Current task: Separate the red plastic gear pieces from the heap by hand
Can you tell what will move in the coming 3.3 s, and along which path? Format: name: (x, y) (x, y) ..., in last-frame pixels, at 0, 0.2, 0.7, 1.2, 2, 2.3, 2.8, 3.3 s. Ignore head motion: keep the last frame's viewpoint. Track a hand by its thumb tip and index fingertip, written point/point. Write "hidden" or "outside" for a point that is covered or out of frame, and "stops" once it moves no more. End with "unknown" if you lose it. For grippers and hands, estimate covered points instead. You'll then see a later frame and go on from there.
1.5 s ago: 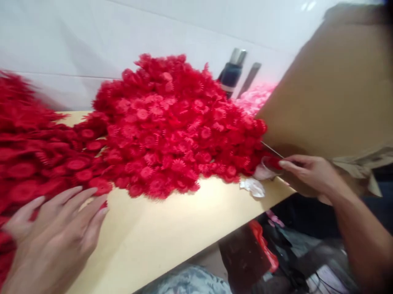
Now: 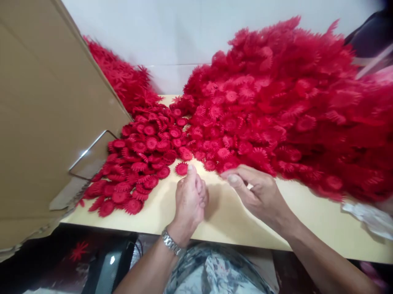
left hand: (194, 164)/(201, 191) (198, 161)/(213, 156) (171, 155)/(179, 143) (160, 155)/(180, 139) (155, 157)/(174, 138) (157, 158)/(179, 139) (159, 162)/(180, 144) (166, 163)/(188, 145)
right hand: (228, 176)/(221, 181) (199, 147)/(190, 139) (181, 164)/(180, 145) (175, 162)/(178, 140) (178, 164)/(177, 140) (178, 169)/(178, 141) (180, 177)/(180, 148) (174, 166)/(178, 140)

